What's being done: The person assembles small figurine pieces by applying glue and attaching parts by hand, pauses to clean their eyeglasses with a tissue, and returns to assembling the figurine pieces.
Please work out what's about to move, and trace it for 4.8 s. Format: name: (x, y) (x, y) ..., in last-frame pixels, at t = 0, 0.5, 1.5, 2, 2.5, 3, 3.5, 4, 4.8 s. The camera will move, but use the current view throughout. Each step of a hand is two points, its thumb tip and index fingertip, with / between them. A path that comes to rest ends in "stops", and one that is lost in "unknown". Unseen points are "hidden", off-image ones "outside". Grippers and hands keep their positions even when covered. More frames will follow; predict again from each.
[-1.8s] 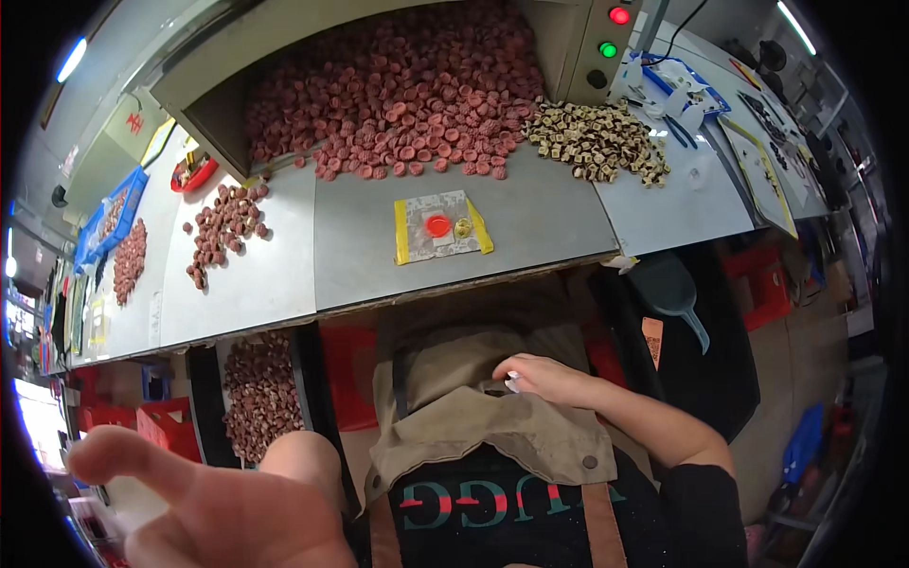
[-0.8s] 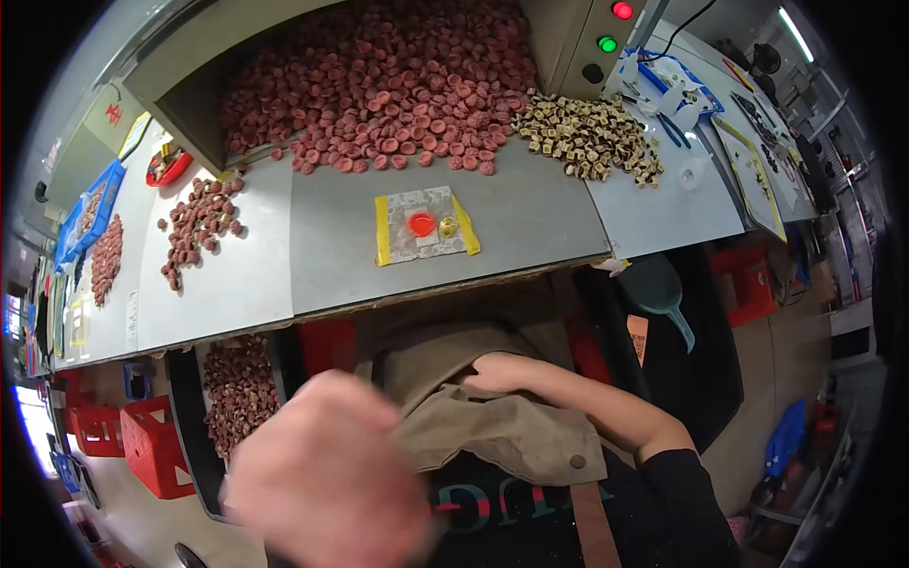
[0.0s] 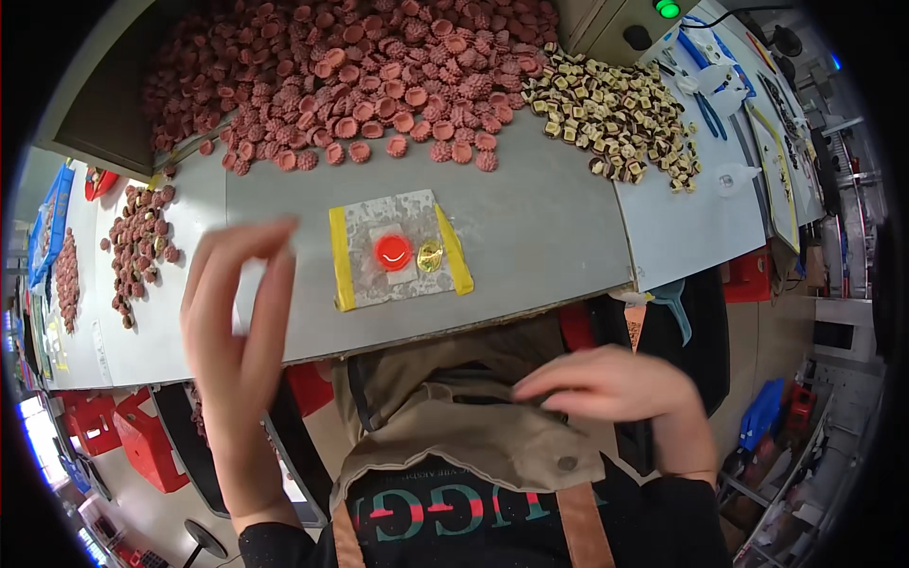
pink textured figurine cap: hidden hidden hidden (311, 278) (315, 275) (322, 276) (336, 285) (381, 304) hidden
cream and brown figurine head: hidden (544, 128) (472, 220) (386, 258) (375, 254) (347, 263) (347, 288) (392, 308) hidden
left hand: (275, 251)/(271, 227) (303, 184)/(287, 158) (258, 224)/(249, 196) (288, 292)/(303, 248) (287, 290)/(310, 247) (296, 287)/(316, 251) (333, 306)/(330, 273) (386, 326)/(353, 257) (179, 253)/(173, 221)
right hand: (551, 401)/(521, 382) (553, 138)/(550, 120) (488, 232)/(477, 207) (406, 259)/(388, 241) (393, 261)/(375, 243) (359, 269)/(345, 249) (346, 310)/(346, 274) (380, 327)/(382, 288) (556, 136)/(558, 119)

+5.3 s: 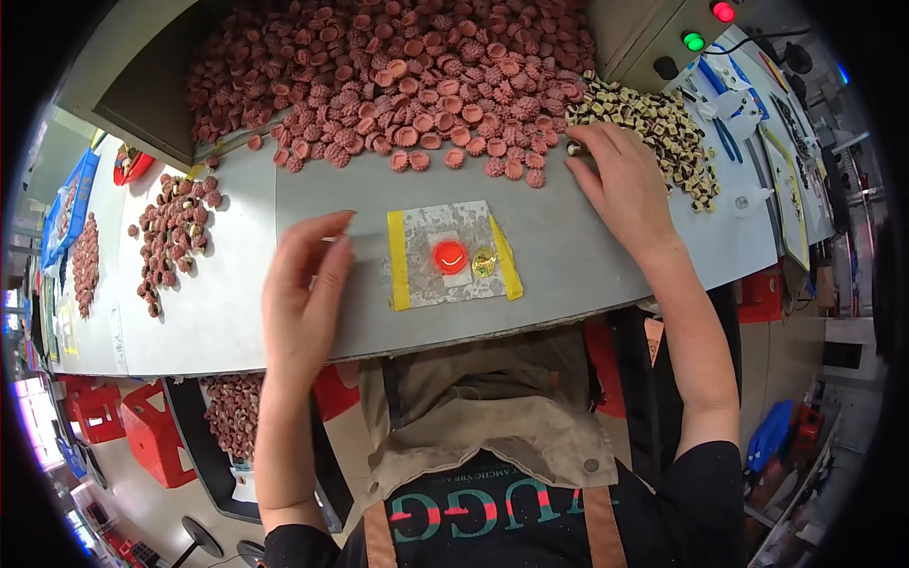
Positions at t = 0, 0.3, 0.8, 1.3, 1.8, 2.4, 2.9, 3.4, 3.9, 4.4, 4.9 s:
pink textured figurine cap: (355, 242) (410, 255) (381, 265) (385, 273) (361, 274) (383, 266) (398, 270) (427, 276) (444, 279) (449, 307) (459, 313)
cream and brown figurine head: (574, 148) (567, 203) (543, 212) (531, 213) (527, 226) (505, 224) (448, 259) (435, 273) (449, 283) (453, 314) (463, 319)
left hand: (344, 249)/(347, 225) (377, 260)/(397, 231) (365, 276)/(372, 240) (356, 284)/(369, 246) (344, 290)/(357, 243) (349, 281)/(370, 243) (371, 282)/(384, 246) (407, 285)/(422, 259) (424, 289)/(435, 261) (462, 323)/(422, 250) (470, 331)/(434, 264)
right hand: (580, 159)/(580, 141) (572, 198)/(569, 189) (564, 220)/(553, 200) (545, 224)/(536, 204) (530, 232)/(533, 219) (518, 239)/(512, 219) (467, 263)/(454, 246) (449, 285)/(440, 258) (452, 293)/(451, 268) (441, 325)/(443, 291) (450, 317)/(457, 297)

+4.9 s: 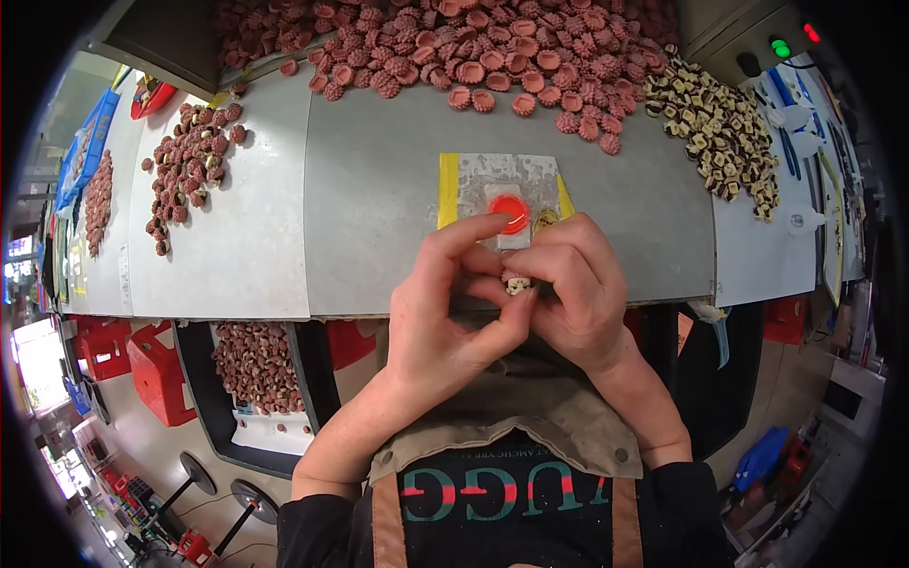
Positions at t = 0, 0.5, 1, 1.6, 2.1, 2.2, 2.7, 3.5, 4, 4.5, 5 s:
pink textured figurine cap: (511, 277) (499, 267) (504, 257) hidden hidden hidden hidden hidden hidden hidden hidden
cream and brown figurine head: (517, 285) (509, 275) (512, 264) hidden hidden hidden hidden hidden hidden hidden hidden
pink textured figurine cap: (459, 98) (459, 98) (459, 98) (459, 98) (388, 134) (374, 142) (448, 226) (449, 215) (471, 218) (492, 245) (520, 270)
cream and brown figurine head: hidden hidden hidden hidden (645, 137) (655, 171) (600, 191) (501, 211) (506, 210) (496, 253) (527, 277)
pink textured figurine cap: (524, 104) (524, 104) (524, 104) (524, 104) (442, 130) (431, 138) stops
pink textured figurine cap: (483, 101) (483, 101) (483, 101) (483, 101) (428, 111) (408, 111) stops
left hand: (522, 300)/(494, 216) (518, 297)/(480, 204) (516, 286)/(480, 212) (300, 147)/(292, 112) (425, 141)/(416, 119) (390, 162)/(391, 128) (458, 238)/(459, 196) (404, 222)/(432, 179) (429, 225)/(455, 193) (472, 254)/(474, 206) (525, 296)/(497, 215)
right hand: (499, 280)/(516, 259) (494, 282)/(503, 254) (511, 271)/(509, 241) (673, 122)/(673, 101) (655, 151)/(654, 137) (664, 185)/(660, 167) (608, 207)/(598, 174) (521, 224)/(510, 201) (515, 229)/(510, 198) (489, 272)/(491, 228) (511, 278)/(527, 253)

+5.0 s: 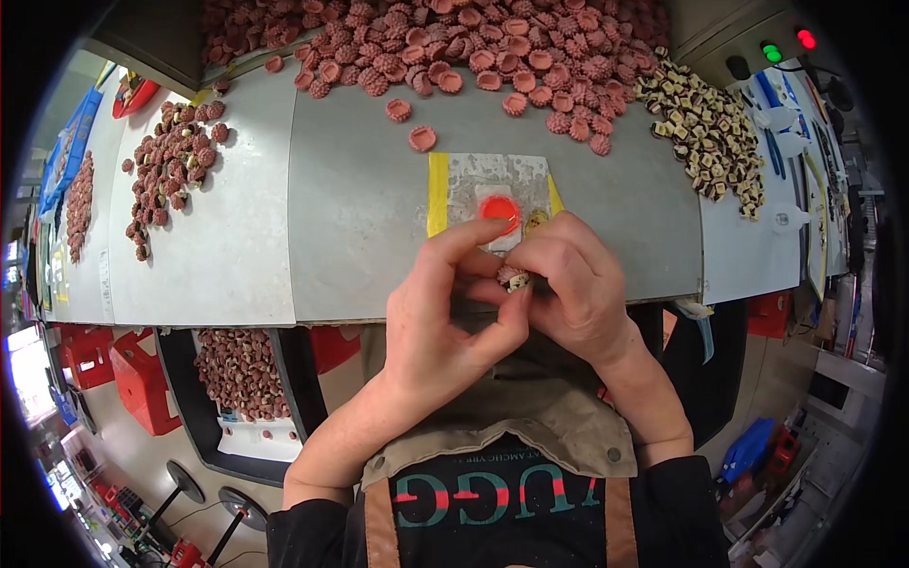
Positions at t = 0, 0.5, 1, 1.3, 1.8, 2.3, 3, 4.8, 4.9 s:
pink textured figurine cap: (508, 274) (275, 184) hidden hidden hidden hidden hidden hidden hidden
cream and brown figurine head: (517, 281) (282, 187) hidden hidden hidden hidden hidden hidden hidden
pink textured figurine cap: (422, 138) (422, 138) (433, 177) (440, 204) (445, 216) (437, 214) (473, 235) hidden hidden
cream and brown figurine head: hidden hidden (647, 148) (603, 189) (530, 214) (495, 217) (482, 238) hidden hidden
pink textured figurine cap: (398, 109) (398, 109) (398, 109) (398, 109) (398, 109) (398, 109) (398, 109) hidden (376, 139)
cream and brown figurine head: hidden hidden hidden hidden hidden hidden hidden (656, 161) (620, 197)
left hand: (515, 300)/(488, 219) (292, 200)/(278, 162) (401, 170)/(404, 137) (430, 214)/(437, 176) (413, 221)/(437, 184) (404, 223)/(432, 186) (449, 229)/(473, 208) (405, 129)/(406, 108) (393, 156)/(395, 132)
right hand: (501, 282)/(518, 257) (637, 165)/(651, 134) (646, 159)/(651, 139) (593, 210)/(603, 182) (551, 221)/(547, 196) (512, 225)/(502, 202) (493, 255)/(492, 221) (651, 169)/(662, 155) (616, 199)/(629, 181)

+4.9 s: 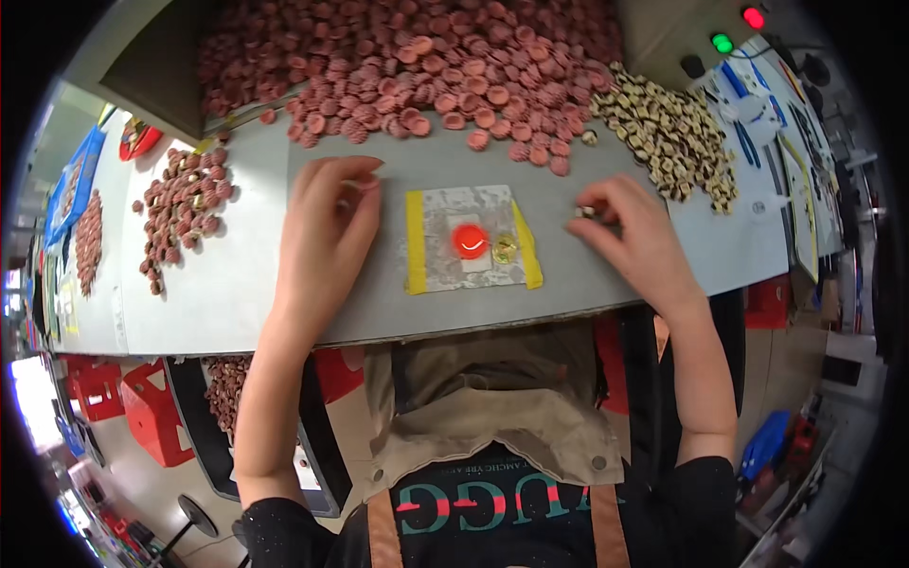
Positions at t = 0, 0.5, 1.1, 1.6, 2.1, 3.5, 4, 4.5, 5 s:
pink textured figurine cap: (364, 182) (446, 265) (430, 246) (430, 245) (446, 247) (474, 280) (421, 274) hidden hidden
cream and brown figurine head: (587, 213) (569, 208) (523, 229) (464, 242) (483, 232) (480, 285) (427, 279) hidden hidden
pink textured figurine cap: hidden hidden hidden hidden hidden hidden hidden (401, 129) (342, 236)
cream and brown figurine head: (589, 138) (589, 138) (589, 138) (589, 138) (589, 138) (589, 138) (589, 138) (600, 161) (589, 205)
left hand: (378, 197)/(379, 176) (463, 281)/(451, 241) (427, 265)/(425, 221) (409, 257)/(417, 219) (430, 265)/(432, 229) (484, 299)/(452, 237) (422, 282)/(405, 234) (393, 152)/(388, 124) (358, 236)/(359, 207)
right hand: (582, 215)/(593, 197) (576, 225)/(575, 200) (538, 236)/(532, 214) (486, 251)/(471, 230) (493, 247)/(478, 223) (469, 289)/(482, 260) (499, 274)/(504, 238) (608, 170)/(603, 154) (606, 211)/(596, 192)

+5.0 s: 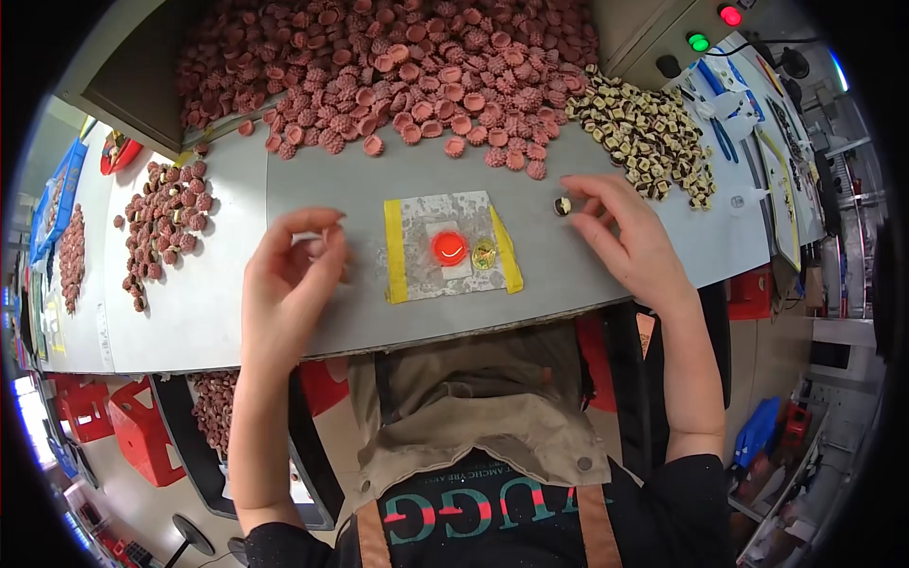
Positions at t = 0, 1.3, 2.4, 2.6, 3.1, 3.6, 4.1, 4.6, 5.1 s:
pink textured figurine cap: (318, 247) (376, 251) (413, 270) (419, 274) (436, 288) (337, 247) hidden hidden hidden
cream and brown figurine head: (562, 206) (443, 245) (425, 270) (430, 276) (446, 296) (341, 251) hidden hidden hidden
pink textured figurine cap: hidden hidden hidden hidden hidden hidden hidden (326, 250) (400, 261)
cream and brown figurine head: hidden hidden hidden hidden hidden hidden (615, 158) (575, 177) (529, 201)
left hand: (334, 247)/(334, 218) (347, 258)/(371, 224) (403, 278)/(412, 254) (406, 282)/(411, 258) (449, 311)/(415, 246) (336, 259)/(331, 227) (309, 172)/(315, 145) (353, 240)/(356, 215) (406, 274)/(399, 237)
right hand: (580, 212)/(570, 193) (453, 254)/(448, 239) (417, 294)/(431, 259) (418, 302)/(431, 259) (430, 302)/(440, 273) (511, 260)/(527, 229) (617, 168)/(622, 154) (556, 222)/(550, 206) (542, 210)/(524, 192)

